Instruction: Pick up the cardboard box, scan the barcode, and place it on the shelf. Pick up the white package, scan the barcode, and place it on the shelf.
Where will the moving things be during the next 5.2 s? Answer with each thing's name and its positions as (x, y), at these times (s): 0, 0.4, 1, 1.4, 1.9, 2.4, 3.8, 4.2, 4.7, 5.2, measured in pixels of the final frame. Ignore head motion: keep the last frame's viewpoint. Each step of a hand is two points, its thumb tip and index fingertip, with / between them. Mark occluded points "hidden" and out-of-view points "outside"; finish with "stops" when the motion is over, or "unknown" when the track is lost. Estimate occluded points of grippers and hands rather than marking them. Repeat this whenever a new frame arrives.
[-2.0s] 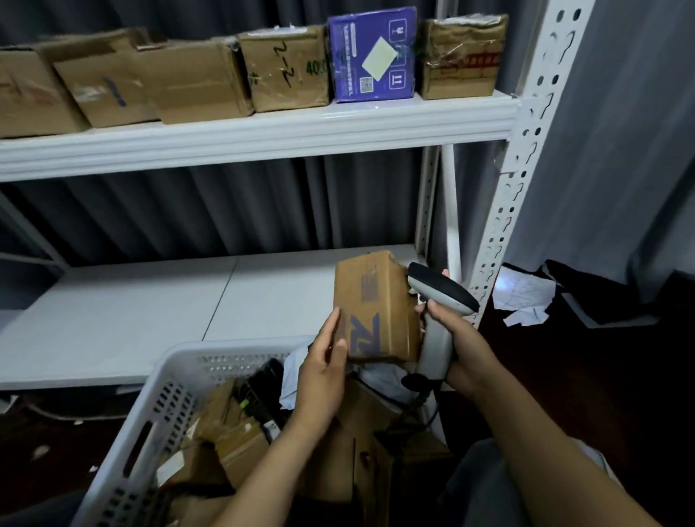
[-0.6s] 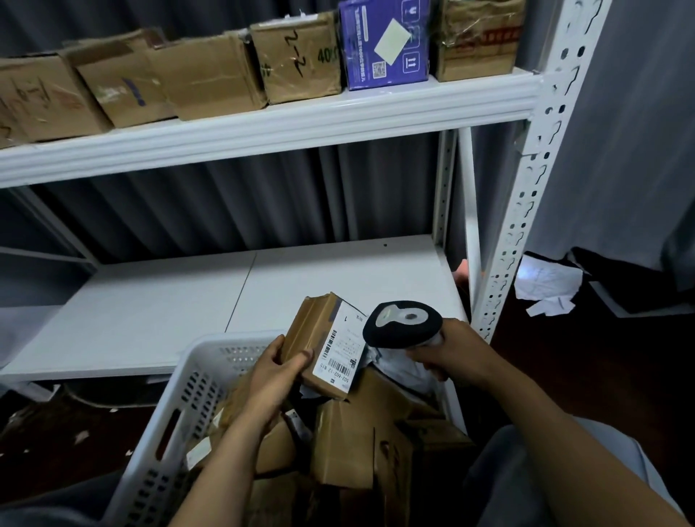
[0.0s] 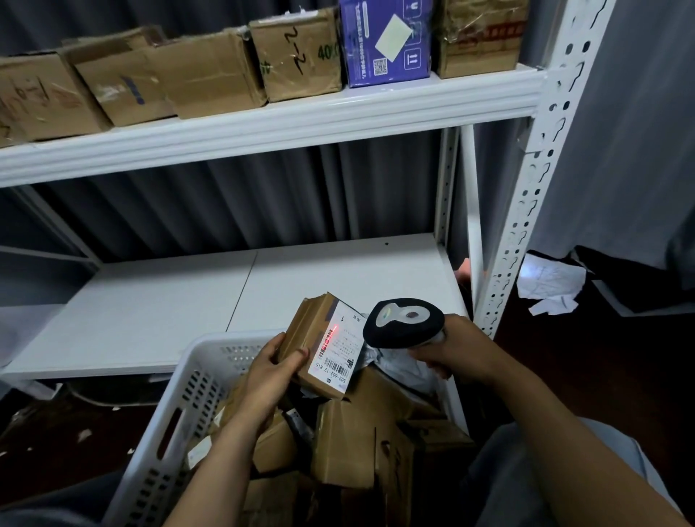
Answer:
handheld barcode scanner: (408, 329) (435, 304) (535, 67) outside outside outside outside outside (467, 198) (423, 298)
small cardboard box with blue print: (324, 344) (347, 309) (409, 92) outside outside outside outside outside stops
white package with 231 label: (310, 376) (310, 376) (310, 376) (310, 376) (310, 376) (310, 376) (310, 376) (310, 376) (310, 376) (344, 353)
left hand: (305, 347)/(287, 330) (312, 310)/(315, 302) (374, 73)/(379, 93) outside outside outside outside outside (370, 224)/(364, 192) (357, 349)/(351, 310)
right hand: (415, 352)/(417, 350) (416, 322)/(416, 327) (488, 89)/(497, 52) outside outside outside outside outside (461, 230)/(466, 226) (421, 315)/(430, 316)

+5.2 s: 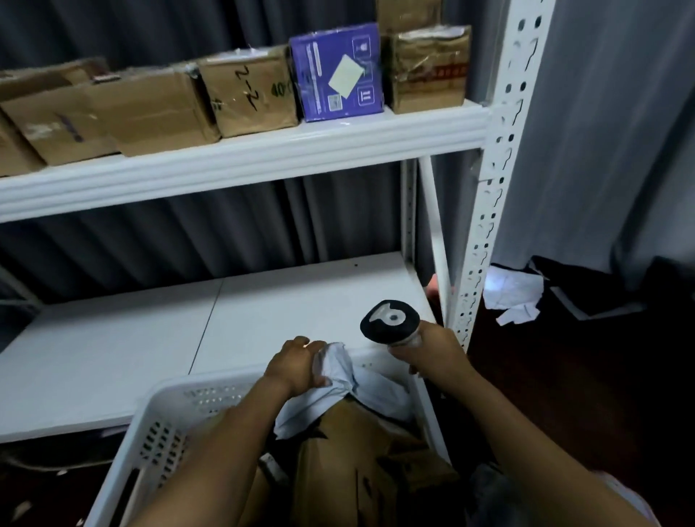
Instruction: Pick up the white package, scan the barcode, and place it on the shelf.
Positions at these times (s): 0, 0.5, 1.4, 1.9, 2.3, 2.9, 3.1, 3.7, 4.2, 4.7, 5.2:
handheld barcode scanner: (394, 327) (378, 325) (368, 306) (364, 319) (370, 318) (408, 283) (427, 225) outside outside outside outside
white package with 231 label: (317, 391) (323, 389) (315, 353) (277, 369) (283, 372) (305, 304) (317, 241) outside outside outside outside
left hand: (332, 383)/(323, 341) (337, 395)/(325, 337) (310, 366)/(291, 319) (275, 384)/(247, 336) (280, 388)/(252, 339) (289, 300)/(279, 284) (301, 231)/(297, 232) outside outside outside (418, 8)/outside
right hand: (393, 345)/(402, 346) (374, 341)/(384, 349) (350, 313)/(351, 325) (354, 331)/(363, 342) (358, 331)/(367, 341) (386, 299)/(384, 308) (395, 243)/(394, 220) outside outside outside outside

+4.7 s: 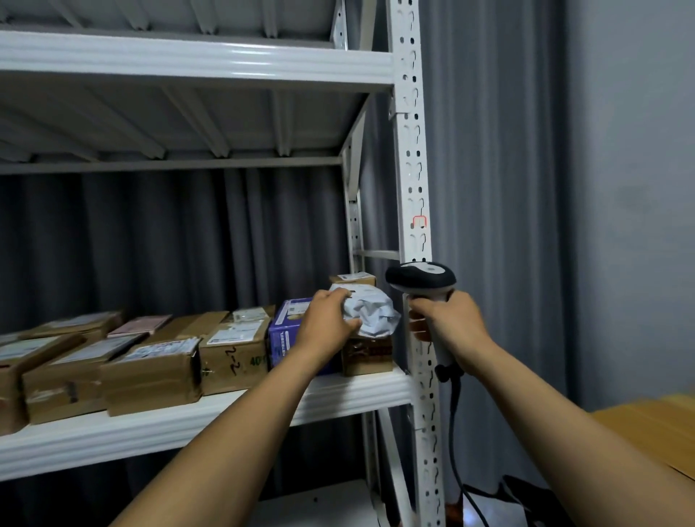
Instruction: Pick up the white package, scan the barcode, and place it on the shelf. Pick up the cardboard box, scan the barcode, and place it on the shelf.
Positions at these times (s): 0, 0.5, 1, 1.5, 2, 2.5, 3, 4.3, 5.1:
handheld barcode scanner: (425, 288) (410, 316) (353, 519) outside outside outside outside outside outside
left hand: (359, 321)/(349, 291) (350, 331)/(336, 306) outside/(258, 505) outside outside outside outside outside outside
right hand: (410, 303)/(410, 302) (404, 335)/(403, 336) outside outside outside outside outside outside outside

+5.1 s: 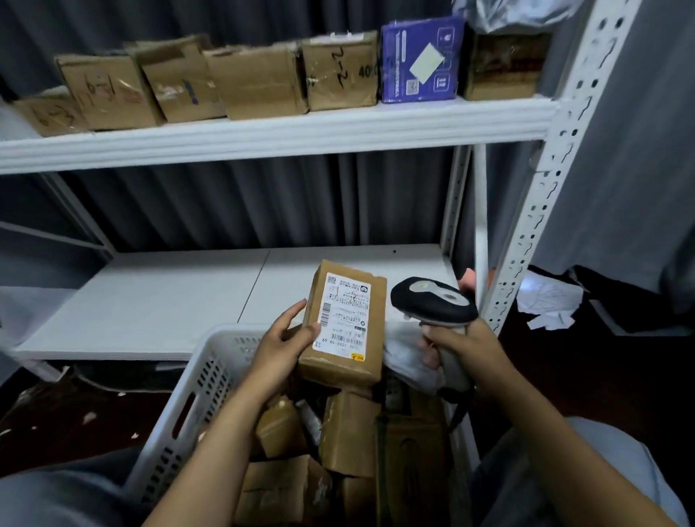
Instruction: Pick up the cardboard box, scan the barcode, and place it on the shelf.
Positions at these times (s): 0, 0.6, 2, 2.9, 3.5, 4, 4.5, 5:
handheld barcode scanner: (438, 313) (516, 95) outside (510, 2) (434, 327) (468, 400) (480, 472) (451, 438)
cardboard box with yellow-marked label: (344, 323) (386, 131) outside (425, 8) (425, 8) hidden hidden hidden
cardboard box with green stripe: (413, 469) (413, 469) (413, 469) (413, 469) (413, 469) (414, 476) (400, 468) (383, 453)
left hand: (320, 325)/(312, 300) (341, 110)/(340, 92) outside (382, 47)/outside (368, 373)/(371, 340) (384, 452)/(393, 415) (372, 481)/(356, 436) (347, 483)/(330, 451)
right hand: (423, 331)/(421, 333) (473, 109)/(468, 105) outside (499, 37)/(494, 43) (436, 353)/(442, 349) (469, 428)/(473, 431) (469, 496)/(469, 495) (429, 439)/(434, 435)

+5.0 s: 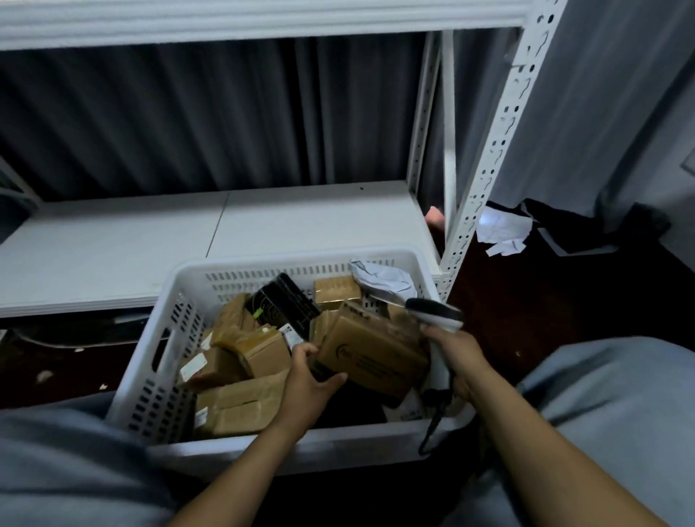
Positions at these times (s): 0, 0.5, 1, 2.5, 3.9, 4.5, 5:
handheld barcode scanner: (435, 326) (434, 319) (411, 324) (412, 320) (406, 317) (517, 124) outside
cardboard box with green stripe: (371, 352) (359, 339) (349, 348) (331, 329) (299, 326) (366, 144) outside
left hand: (343, 376)/(323, 352) (325, 355)/(307, 329) (299, 330)/(307, 334) (304, 347)/(287, 314) (273, 325)/(253, 306) (315, 144)/(286, 128) outside
right hand: (416, 328)/(420, 328) (418, 319)/(407, 314) (395, 328)/(392, 317) (395, 322)/(390, 323) (408, 343)/(414, 338) (485, 123)/(480, 121) outside

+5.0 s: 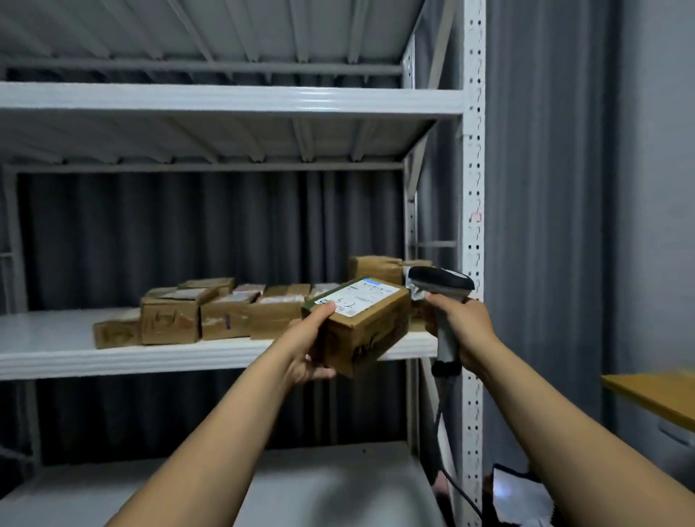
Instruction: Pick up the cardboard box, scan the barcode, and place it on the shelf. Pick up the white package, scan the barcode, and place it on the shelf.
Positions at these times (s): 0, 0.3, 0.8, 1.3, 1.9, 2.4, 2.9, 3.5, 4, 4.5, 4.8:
handheld barcode scanner: (443, 299) (444, 268) (453, 264) (444, 259) (436, 266) (411, 355) (392, 507) (430, 506) (424, 500) (400, 513) (391, 522)
cardboard box with green stripe: (359, 323) (357, 283) (370, 277) (380, 276) (380, 274) (379, 274) (379, 274) hidden hidden hidden hidden
crumpled white package: outside outside outside outside outside outside outside outside outside (361, 526) outside
left hand: (337, 304)/(331, 319) (359, 253)/(345, 277) (375, 252)/(358, 274) (379, 265)/(366, 248) (376, 269)/(366, 253) (346, 384)/(341, 357) outside outside outside outside/(362, 517) outside/(336, 517)
right hand: (420, 293)/(426, 296) (426, 266)/(429, 277) (437, 267)/(439, 274) (429, 265)/(432, 271) (427, 273)/(430, 276) (404, 371)/(405, 369) outside/(396, 526) (432, 519)/(440, 525) (423, 515)/(430, 519) (387, 520)/(387, 519) outside/(375, 526)

